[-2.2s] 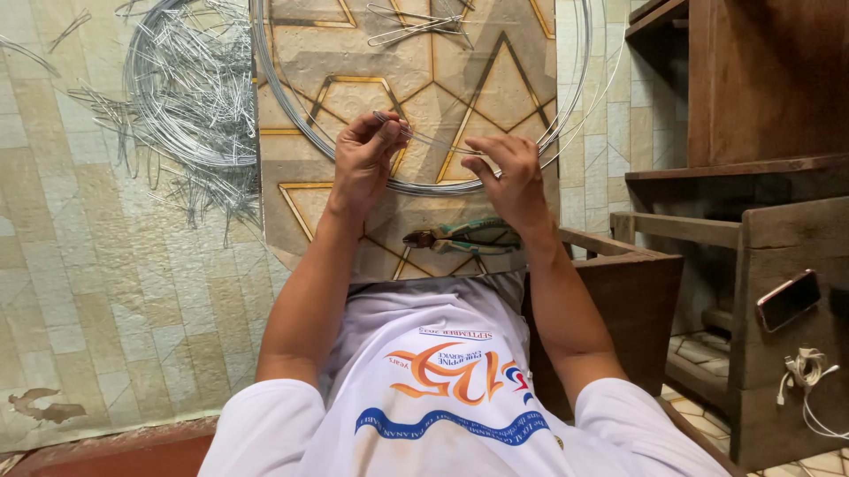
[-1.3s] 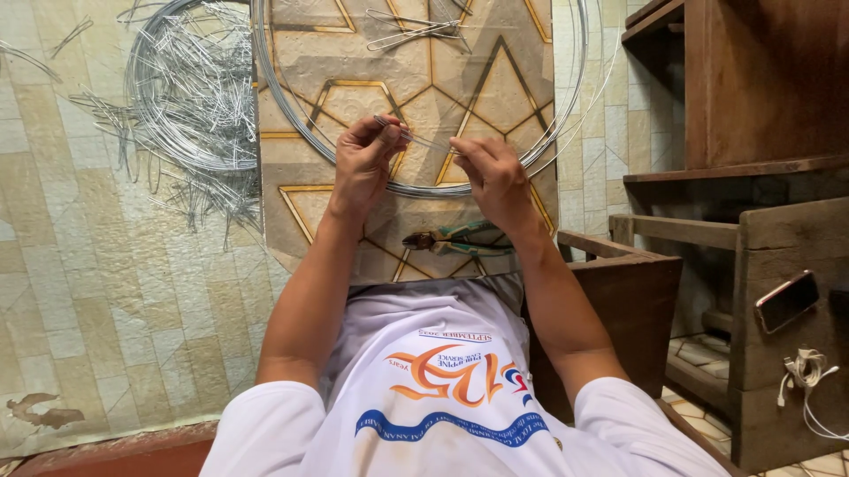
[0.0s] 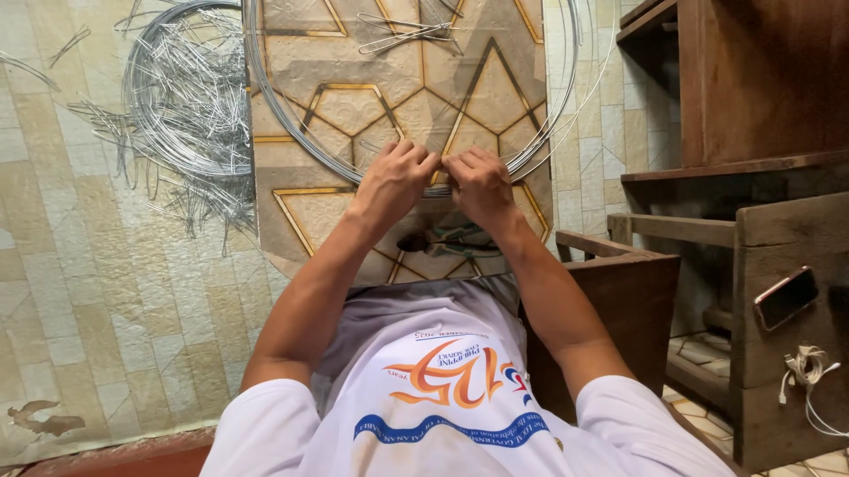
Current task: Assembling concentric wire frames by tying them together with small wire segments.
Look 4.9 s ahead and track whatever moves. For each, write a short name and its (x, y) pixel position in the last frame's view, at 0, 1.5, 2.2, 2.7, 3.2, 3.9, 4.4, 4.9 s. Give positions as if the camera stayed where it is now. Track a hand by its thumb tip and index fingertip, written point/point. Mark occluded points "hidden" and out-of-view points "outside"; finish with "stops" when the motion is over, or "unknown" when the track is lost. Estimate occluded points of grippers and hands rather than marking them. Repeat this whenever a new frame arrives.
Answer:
short cut wire segments: (439, 164) (401, 153) (404, 153) (401, 155) (384, 144) (356, 127) (386, 121) (386, 121)
left hand: (433, 166)/(428, 170) (422, 165)/(419, 169) (421, 164)/(419, 167) (421, 168)/(422, 167) (423, 171)/(428, 163) (349, 128)/(354, 132) (444, 161)/(450, 154) (443, 164)/(446, 154)
right hand: (449, 175)/(448, 173) (452, 159)/(449, 157) (453, 161)/(452, 159) (446, 157)/(449, 157) (446, 154)/(451, 157) (453, 154)/(453, 154) (452, 155)/(452, 155) (448, 157)/(446, 158)

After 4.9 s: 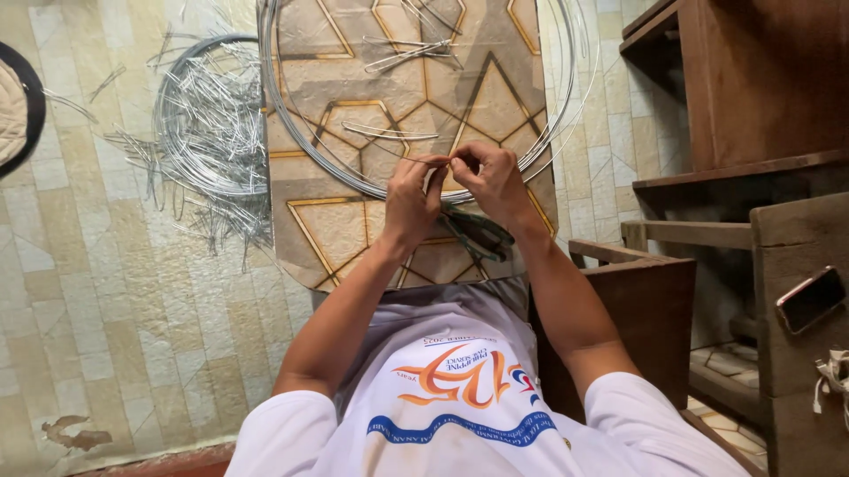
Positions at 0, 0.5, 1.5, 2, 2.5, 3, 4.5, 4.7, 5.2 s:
long coiled wire strand: (544, 166) (546, 167) (536, 169) (538, 166) (537, 167) (537, 164) (540, 152) (532, 123) (530, 135)
left hand: (446, 171)/(448, 161) (441, 180)/(447, 169) (466, 174)/(467, 167) (472, 188)/(467, 184) (469, 184)/(463, 187) (486, 151)/(489, 143) (506, 153)/(512, 160) (488, 145)/(494, 150) (472, 157)/(476, 158)
right hand: (449, 163)/(448, 164) (447, 165)/(444, 165) (456, 182)/(497, 164) (463, 173)/(489, 166) (468, 169)/(482, 168) (476, 164)/(478, 169) (490, 180)/(485, 185) (484, 175)/(477, 174) (492, 140)/(495, 143)

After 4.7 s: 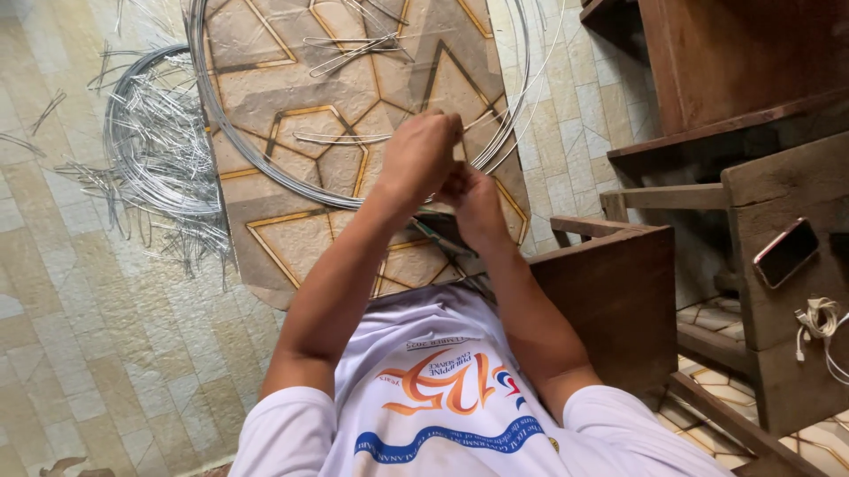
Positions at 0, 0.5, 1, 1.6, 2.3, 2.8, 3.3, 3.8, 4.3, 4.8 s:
long coiled wire strand: (488, 113) (488, 126) (489, 126) (465, 143) stops
left hand: (446, 141)/(453, 144) (431, 157)/(435, 157) (379, 171)/(383, 154) (403, 170)/(407, 165) (362, 154)/(367, 152) (378, 156)/(377, 154) (377, 157)/(378, 156) (400, 170)/(399, 160) stops
right hand: (449, 170)/(442, 170) (451, 135)/(454, 137) (457, 133)/(462, 135) (409, 159)/(412, 160) (416, 156)/(421, 155) (416, 154)/(419, 156) (415, 155)/(419, 156) (412, 157)/(417, 157) stops

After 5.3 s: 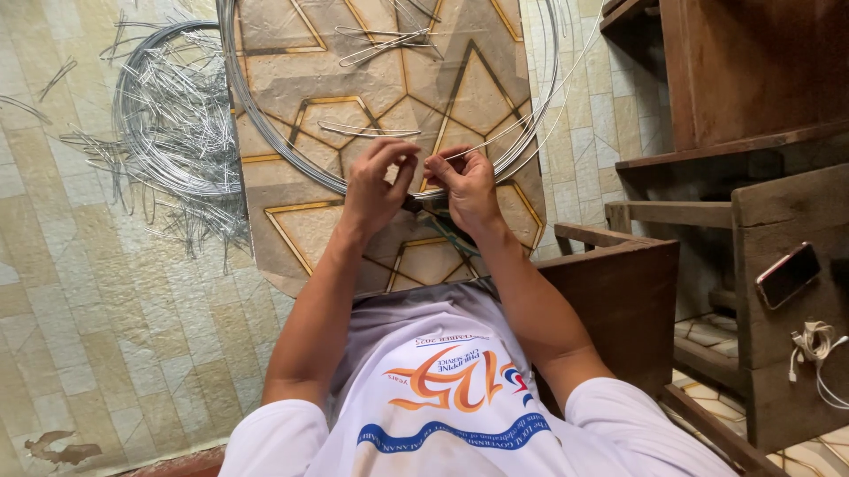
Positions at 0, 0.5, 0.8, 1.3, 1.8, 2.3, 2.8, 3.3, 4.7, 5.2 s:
long coiled wire strand: (491, 138) (502, 128) (508, 121) (506, 121) (508, 119) (508, 121) stops
left hand: (417, 158)/(422, 149) (468, 159)/(474, 140) (485, 151)/(486, 142) (475, 151)/(477, 141) (483, 148)/(483, 138) (481, 148)/(479, 150) (478, 149)/(474, 152) (474, 149)/(475, 154) (383, 149)/(383, 147) (391, 156)/(380, 157)
right hand: (430, 156)/(439, 155) (459, 150)/(445, 164) (465, 153)/(451, 157) (470, 145)/(450, 150) (450, 168)/(456, 148) (432, 181)/(444, 166) (457, 161)/(448, 158) (467, 155)/(453, 153) (430, 154)/(420, 146) (425, 157)/(428, 152)

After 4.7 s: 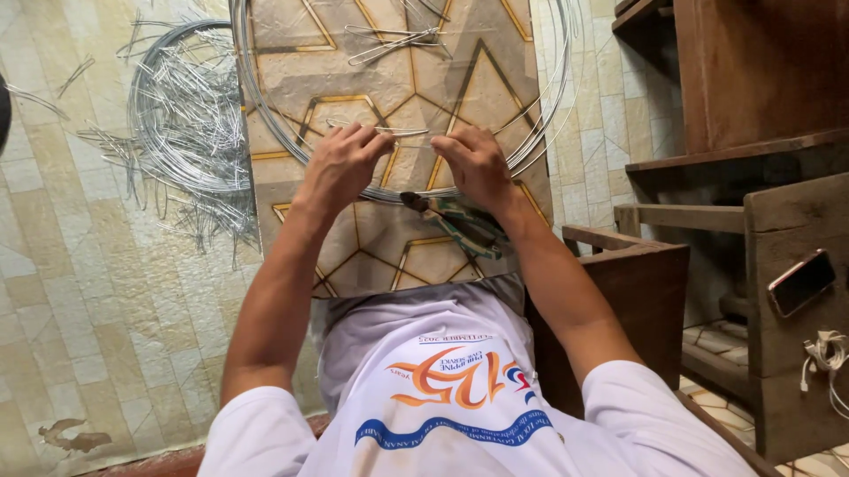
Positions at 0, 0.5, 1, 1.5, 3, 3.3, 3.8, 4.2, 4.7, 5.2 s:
green-handled cutting pliers: (451, 220) (451, 220) (451, 220) (451, 220) (451, 220) (451, 220) (447, 218) (468, 208) (463, 198) (456, 195)
long coiled wire strand: (512, 122) (518, 123) (521, 121) (513, 121) (510, 127) (511, 122) (492, 126) stops
left hand: (392, 144)/(391, 143) (399, 152)/(388, 153) (403, 155)/(393, 162) (385, 158)/(397, 155) (428, 154)/(424, 157) (424, 147)/(416, 153) (416, 149)/(418, 145) stops
right hand: (438, 150)/(429, 142) (434, 153)/(436, 148) (438, 151)/(445, 153) (447, 153)/(437, 158) (435, 152)/(434, 150) (441, 147)/(445, 129) (447, 259)/(466, 224) (483, 225)/(481, 231) (479, 199)/(475, 214) (470, 200)/(467, 213)

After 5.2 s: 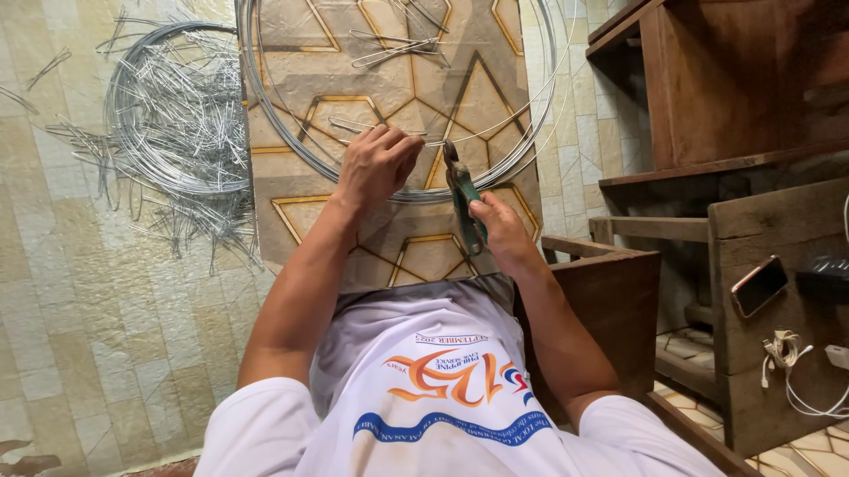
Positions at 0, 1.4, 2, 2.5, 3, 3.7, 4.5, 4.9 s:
left hand: (414, 145)/(421, 144) (416, 151)/(421, 149) (415, 153)/(419, 149) (415, 153)/(418, 151) (415, 152)/(420, 150) (416, 154)/(421, 150) (419, 156)/(422, 151) (428, 156)/(430, 154)
right hand: (468, 200)/(465, 213) (469, 196)/(466, 211) (468, 197)/(464, 214) (468, 197)/(464, 212) (467, 198)/(462, 214) (467, 198)/(464, 213) (459, 203)/(460, 210) (457, 204)/(465, 191)

